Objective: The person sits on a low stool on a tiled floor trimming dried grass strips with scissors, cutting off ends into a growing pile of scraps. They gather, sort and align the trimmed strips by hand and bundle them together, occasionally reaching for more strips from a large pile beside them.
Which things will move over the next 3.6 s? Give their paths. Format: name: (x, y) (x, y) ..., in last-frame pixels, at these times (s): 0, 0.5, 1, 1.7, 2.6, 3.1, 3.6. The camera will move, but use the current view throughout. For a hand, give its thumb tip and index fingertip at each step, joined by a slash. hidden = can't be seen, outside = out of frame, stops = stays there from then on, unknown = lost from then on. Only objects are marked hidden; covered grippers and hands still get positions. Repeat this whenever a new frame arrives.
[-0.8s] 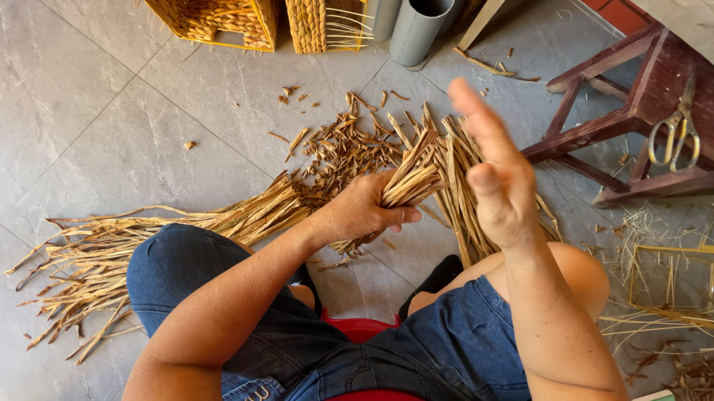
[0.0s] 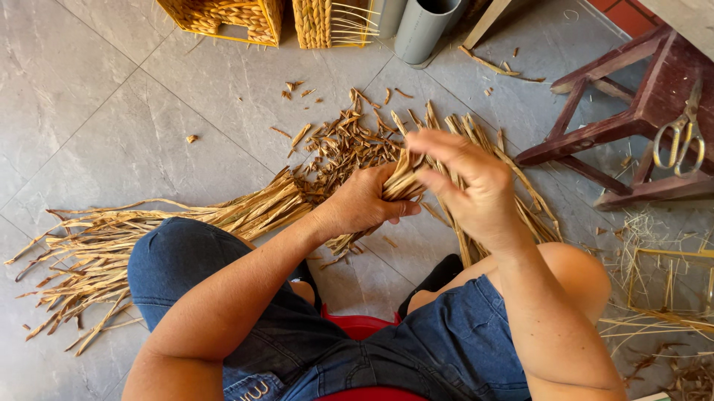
bundle of dried grass strips: (390, 192) (395, 190) (397, 194) (385, 191) (384, 163) (142, 247) outside
left hand: (419, 212)/(411, 191) (418, 215)/(414, 191) (415, 216)/(405, 190) (411, 204)/(409, 191) (405, 147)/(428, 136) unknown
right hand: (414, 175)/(412, 138) (430, 157)/(436, 123) (409, 180)/(414, 172) (409, 200)/(416, 117) (365, 198)/(370, 189) (363, 228)/(367, 222) (390, 232)/(386, 216)

